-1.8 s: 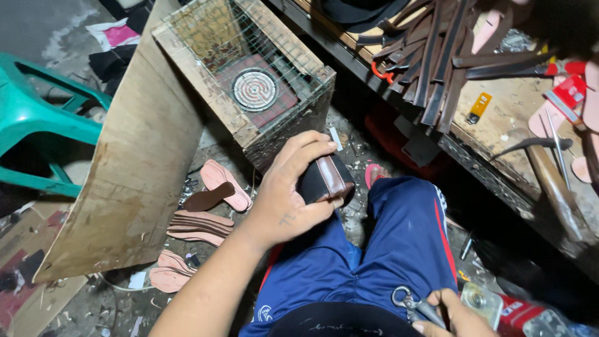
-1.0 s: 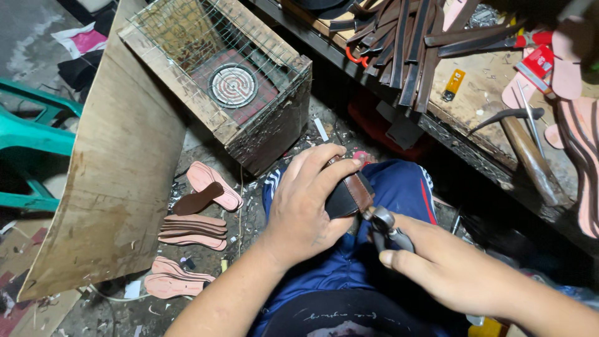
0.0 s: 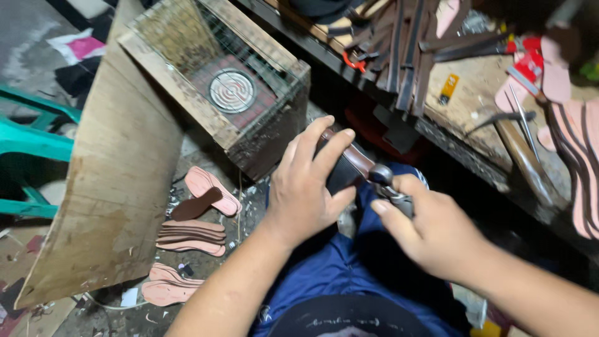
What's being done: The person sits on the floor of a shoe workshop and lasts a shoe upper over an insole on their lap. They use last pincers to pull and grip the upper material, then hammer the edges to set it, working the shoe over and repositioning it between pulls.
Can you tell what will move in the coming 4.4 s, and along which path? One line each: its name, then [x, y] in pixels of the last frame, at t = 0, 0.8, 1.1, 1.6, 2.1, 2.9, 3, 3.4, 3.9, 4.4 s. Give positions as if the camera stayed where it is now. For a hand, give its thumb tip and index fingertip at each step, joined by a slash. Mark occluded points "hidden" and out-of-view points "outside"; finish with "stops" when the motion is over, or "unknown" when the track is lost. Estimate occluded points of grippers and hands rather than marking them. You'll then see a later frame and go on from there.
black shoe on wooden last: [344, 168] [327, 149] [325, 160] [325, 190] [333, 219] [325, 158] [319, 153] [340, 144] [361, 154] [335, 155]
grey-handled lasting pincers: [391, 192] [362, 166] [367, 220] [376, 227] [390, 254] [355, 177] [367, 195] [364, 172] [393, 181] [359, 184]
left hand: [350, 190]/[348, 134] [334, 153]/[330, 108] [328, 169]/[325, 124] [318, 206]/[335, 167] [313, 231]/[352, 206] [325, 172]/[323, 130] [323, 166]/[320, 120] [342, 165]/[337, 107] [356, 187]/[364, 124] [335, 179]/[339, 121]
right hand: [376, 208]/[386, 189] [352, 183]/[341, 174] [361, 224]/[339, 210] [381, 226]/[349, 219] [392, 265]/[370, 263] [335, 178]/[331, 170] [347, 191]/[331, 188] [367, 189]/[365, 150] [391, 193]/[396, 176] [354, 200]/[350, 187]

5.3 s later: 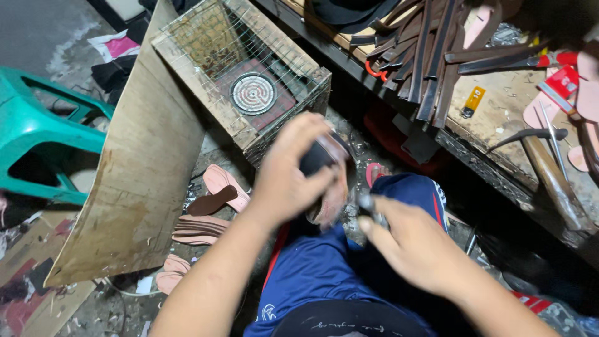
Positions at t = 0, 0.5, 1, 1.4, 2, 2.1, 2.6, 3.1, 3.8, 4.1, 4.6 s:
black shoe on wooden last: [328, 173] [313, 237] [316, 234] [309, 233] [329, 231] [332, 232] [341, 230] [335, 236] [333, 233] [333, 233] [341, 213]
grey-handled lasting pincers: [373, 212] [388, 280] [383, 286] stops
left hand: [329, 171]/[326, 127] [311, 184]/[321, 168] [328, 182]/[329, 171] [315, 181]/[309, 164] [315, 193]/[338, 182] [319, 191]/[336, 183] [331, 223]/[336, 197] [331, 232]/[330, 210] [323, 222]/[325, 205] [311, 209]/[321, 203] [313, 230]/[313, 237]
right hand: [371, 226]/[372, 221] [392, 279]/[395, 261] [339, 181]/[343, 181] [350, 224]/[354, 213] [379, 258]/[376, 226] [358, 243]/[359, 224] [343, 226]/[360, 164] [339, 218]/[332, 187] [345, 197]/[339, 171] [355, 208]/[350, 213] [386, 253]/[372, 198]

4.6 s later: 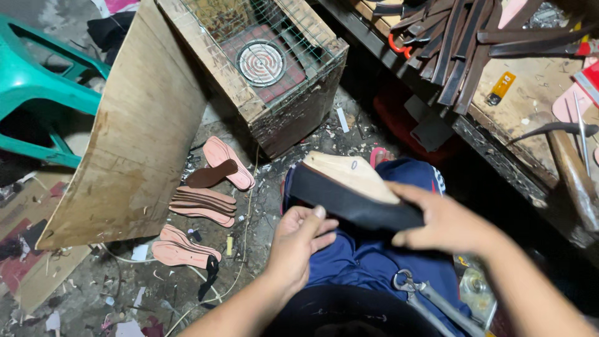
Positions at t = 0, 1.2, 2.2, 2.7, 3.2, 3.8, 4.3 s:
black shoe on wooden last: [351, 195] [360, 194] [366, 188] [371, 190] [372, 192] [381, 193] [386, 190]
grey-handled lasting pincers: [429, 301] [346, 238] [346, 219] [387, 214] [378, 217] [398, 217] [393, 212]
left hand: [320, 211]/[319, 218] [319, 221]/[330, 201] [344, 201]/[347, 173] [343, 214]/[351, 179] [351, 210]/[353, 177] [367, 214]/[374, 177] [382, 198]/[379, 169]
right hand: [395, 240]/[385, 182] [347, 245]/[355, 220] [355, 236]/[363, 226] [389, 227]/[402, 221] [379, 249]/[391, 229] [399, 234]/[412, 226] [395, 241]/[408, 223]

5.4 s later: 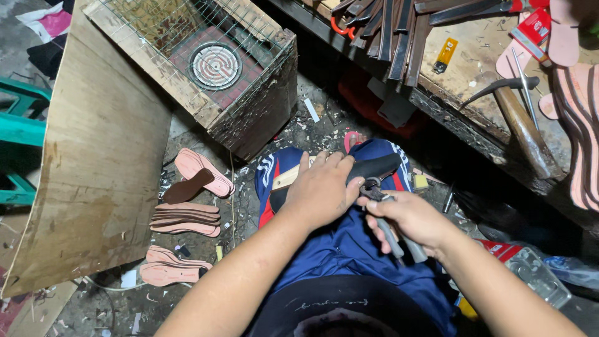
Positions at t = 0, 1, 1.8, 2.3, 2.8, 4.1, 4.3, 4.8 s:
black shoe on wooden last: [351, 172] [351, 173] [342, 176] [341, 175] [332, 173] [321, 178] [325, 176] [320, 183]
grey-handled lasting pincers: [388, 217] [405, 262] [405, 262] [405, 262] [405, 262] [398, 255] [414, 224] [380, 192]
wooden-handled cobbler's hammer: [521, 125] [521, 115] [426, 170] [379, 186] [354, 179] [494, 123] stops
left hand: [360, 182]/[349, 159] [354, 200]/[357, 154] [337, 188]/[348, 164] [336, 192]/[341, 164] [300, 188]/[308, 166] [291, 201]/[271, 175] [301, 196]/[296, 163] [346, 191]/[349, 162]
right hand: [371, 205]/[360, 208] [499, 132]/[527, 94] [421, 181]/[424, 175] [367, 193]/[367, 168] [345, 195]/[354, 181] [389, 273]/[401, 243] [397, 235]/[409, 228] [379, 210]/[393, 197]

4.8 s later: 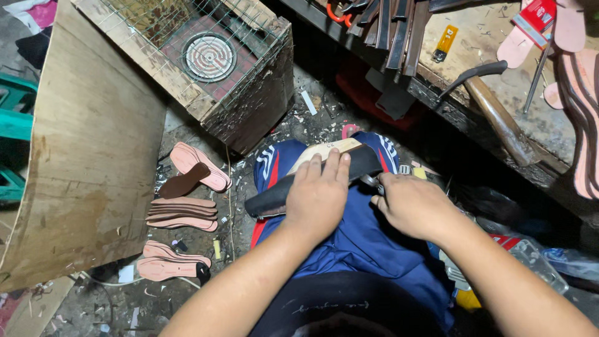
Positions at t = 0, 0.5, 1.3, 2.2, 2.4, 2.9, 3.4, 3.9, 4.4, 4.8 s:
black shoe on wooden last: [314, 176] [321, 165] [313, 166] [309, 171] stops
grey-handled lasting pincers: [376, 184] [367, 174] [371, 198] [328, 208] [335, 216] [334, 214] [327, 208] [318, 218] [328, 209] [315, 204]
left hand: [341, 184]/[343, 154] [340, 166]/[337, 148] [350, 163]/[333, 155] [296, 212]/[291, 172] [294, 225]/[304, 184] [296, 200]/[300, 169] [300, 214]/[305, 179] [290, 210]/[295, 183] [292, 207]/[298, 181] [284, 194]/[293, 171]
right hand: [375, 203]/[390, 189] [369, 186]/[378, 178] [383, 205]/[386, 195] [325, 230]/[321, 195] [338, 238]/[337, 210] [316, 213]/[322, 211] [329, 228]/[333, 204] [316, 243]/[323, 220] [331, 232]/[330, 207] [310, 219]/[317, 205]

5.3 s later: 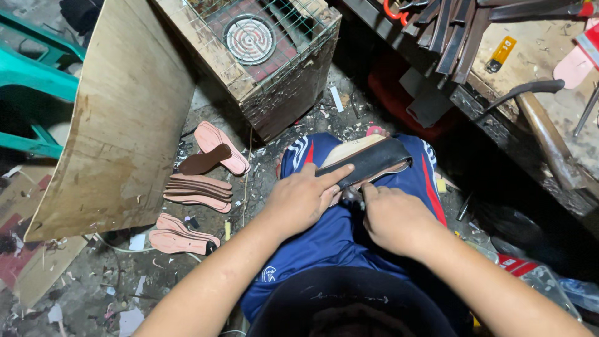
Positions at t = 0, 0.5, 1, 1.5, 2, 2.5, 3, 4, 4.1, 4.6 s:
black shoe on wooden last: [356, 164] [358, 166] [362, 167] [364, 163] [368, 159] [367, 157] [370, 156] [383, 157] [374, 163] [362, 182]
grey-handled lasting pincers: [358, 198] [353, 201] [362, 200] [368, 194] [372, 189] [387, 179] [392, 227] [424, 266] stops
wooden-handled cobbler's hammer: [545, 131] [545, 131] [545, 131] [545, 131] [545, 131] [545, 131] [545, 131] [541, 121] [544, 126] [464, 205]
left hand: [336, 191]/[350, 168] [342, 187]/[353, 162] [344, 194]/[358, 169] [351, 188]/[361, 160] [359, 181]/[365, 149] [365, 175]/[357, 138] [369, 170]/[350, 136] [383, 176]/[376, 134] [361, 196]/[350, 143] [331, 188]/[338, 177]
right hand: [367, 214]/[369, 187] [371, 227]/[373, 208] [376, 217]/[380, 208] [388, 210]/[388, 203] [392, 204]/[393, 196] [399, 202]/[400, 191] [406, 236]/[401, 205] [523, 155]/[552, 121] [532, 155]/[563, 126] [449, 216]/[454, 206]

